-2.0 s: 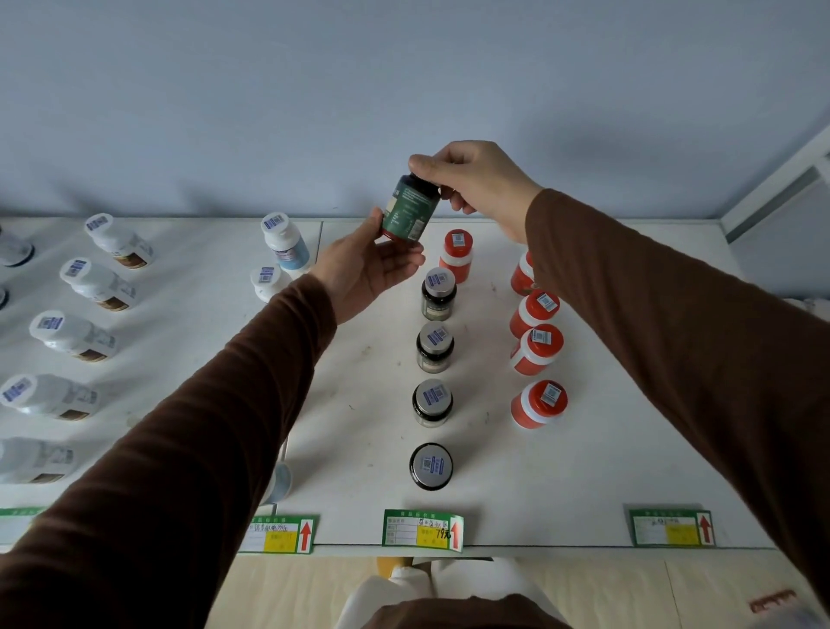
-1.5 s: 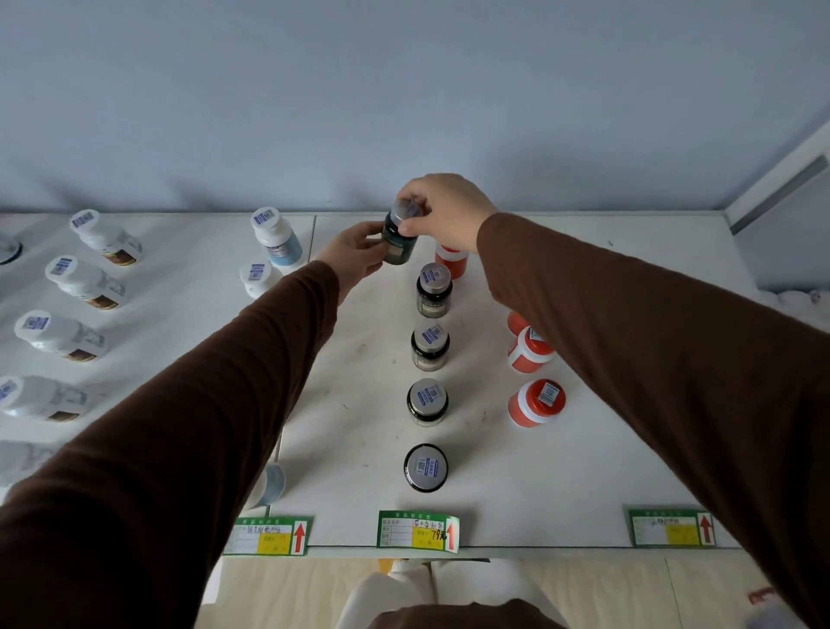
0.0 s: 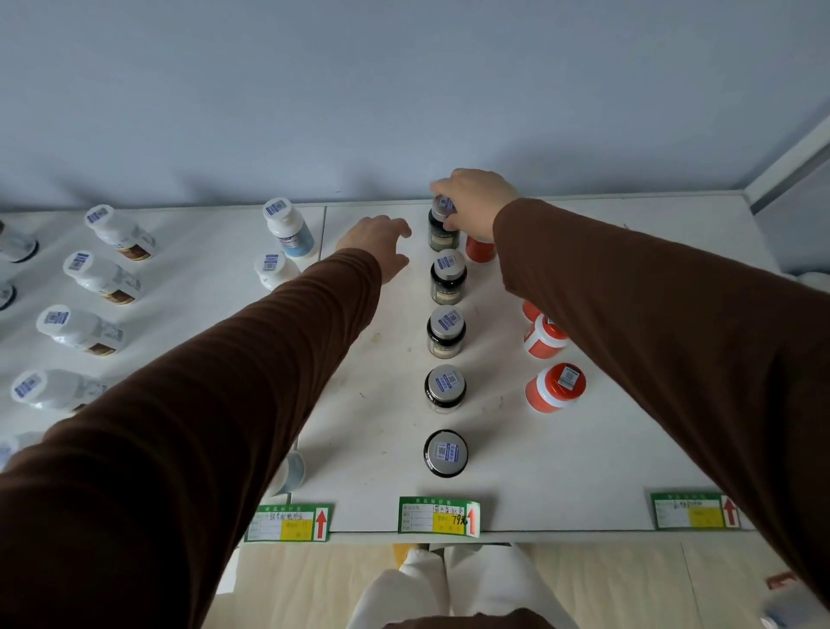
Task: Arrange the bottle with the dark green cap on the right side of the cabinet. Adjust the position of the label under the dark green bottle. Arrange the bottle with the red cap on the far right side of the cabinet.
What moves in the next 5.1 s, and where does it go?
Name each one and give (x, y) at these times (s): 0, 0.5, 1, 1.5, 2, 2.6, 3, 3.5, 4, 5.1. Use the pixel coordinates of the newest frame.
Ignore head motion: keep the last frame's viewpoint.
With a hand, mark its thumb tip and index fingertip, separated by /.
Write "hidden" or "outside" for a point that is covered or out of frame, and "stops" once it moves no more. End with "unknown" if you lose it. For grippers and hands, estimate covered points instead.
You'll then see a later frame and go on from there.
red bottle with red cap: (555, 386) (555, 386) (555, 386) (555, 386) (555, 386) (555, 386) (556, 392) (592, 392) (723, 404) (703, 452)
left hand: (404, 254)/(405, 229) (444, 270)/(449, 231) (650, 487)/(648, 435) (688, 521)/(657, 481) (676, 512)/(656, 487) (633, 505)/(623, 475) (579, 417)/(527, 394) (599, 423)/(581, 396) (700, 415)/(717, 404) (573, 399)/(542, 375)
right hand: (452, 219)/(445, 202) (533, 264)/(523, 228) (740, 485)/(720, 454) (758, 530)/(740, 579) (732, 516)/(712, 574) (760, 531)/(752, 577) (601, 402)/(562, 373) (608, 380)/(595, 350) (760, 384)/(725, 360) (650, 362)/(627, 331)

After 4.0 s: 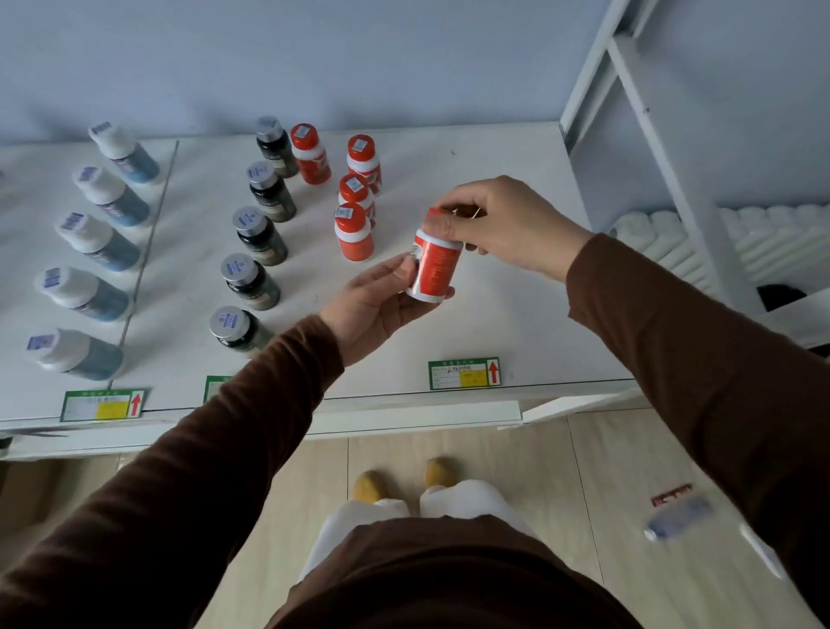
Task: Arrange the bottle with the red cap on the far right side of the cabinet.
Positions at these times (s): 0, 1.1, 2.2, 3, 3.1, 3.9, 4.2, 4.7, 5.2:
red bottle with red cap: (434, 257) (462, 319) stops
red bottle with red cap: (353, 231) (353, 231) (407, 204) (451, 265) stops
red bottle with red cap: (358, 197) (358, 197) (358, 197) (358, 197) (358, 197) (358, 199) (363, 179) (417, 173) (443, 216)
left hand: (412, 264)/(438, 261) (366, 287)/(341, 268) (380, 204)/(412, 218) (413, 262)/(413, 242) (411, 264)/(408, 244) (375, 217)/(354, 203) (353, 195)/(362, 189) (402, 181)/(411, 170) (404, 225)/(403, 204)
right hand: (424, 220)/(431, 217) (390, 231)/(375, 208) (395, 152)/(402, 170) (449, 267)/(436, 240) (450, 271)/(437, 244) (366, 193)/(342, 178) (351, 142)/(355, 140) (411, 143)/(416, 132) (446, 211)/(432, 189)

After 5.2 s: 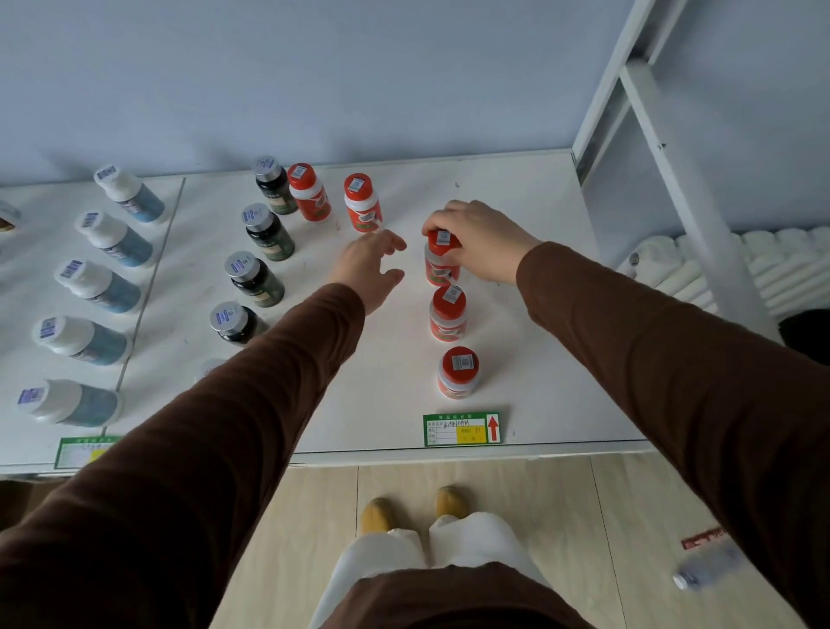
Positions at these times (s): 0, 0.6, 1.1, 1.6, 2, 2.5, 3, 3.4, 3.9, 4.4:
red bottle with red cap: (362, 202) (362, 202) (359, 203) (372, 161) (390, 161) (435, 205) (434, 213) stops
red bottle with red cap: (307, 192) (307, 192) (307, 192) (307, 192) (307, 192) (307, 192) (307, 192) (306, 192) (329, 170) (375, 151)
left hand: (401, 268)/(400, 244) (358, 245)/(339, 223) (374, 220)/(354, 213) (351, 165)/(384, 175) (368, 170)/(392, 172) (406, 225)/(406, 196) (391, 235)/(387, 207) (344, 238)/(307, 216) (341, 188)/(318, 173) (347, 148)/(384, 158)
right hand: (443, 255)/(429, 231) (385, 207)/(376, 174) (366, 199)/(344, 186) (350, 104)/(381, 122) (371, 114)/(383, 122) (432, 203)/(422, 183) (420, 208)/(413, 183) (319, 179)/(279, 162) (321, 147)/(315, 137) (351, 81)/(374, 111)

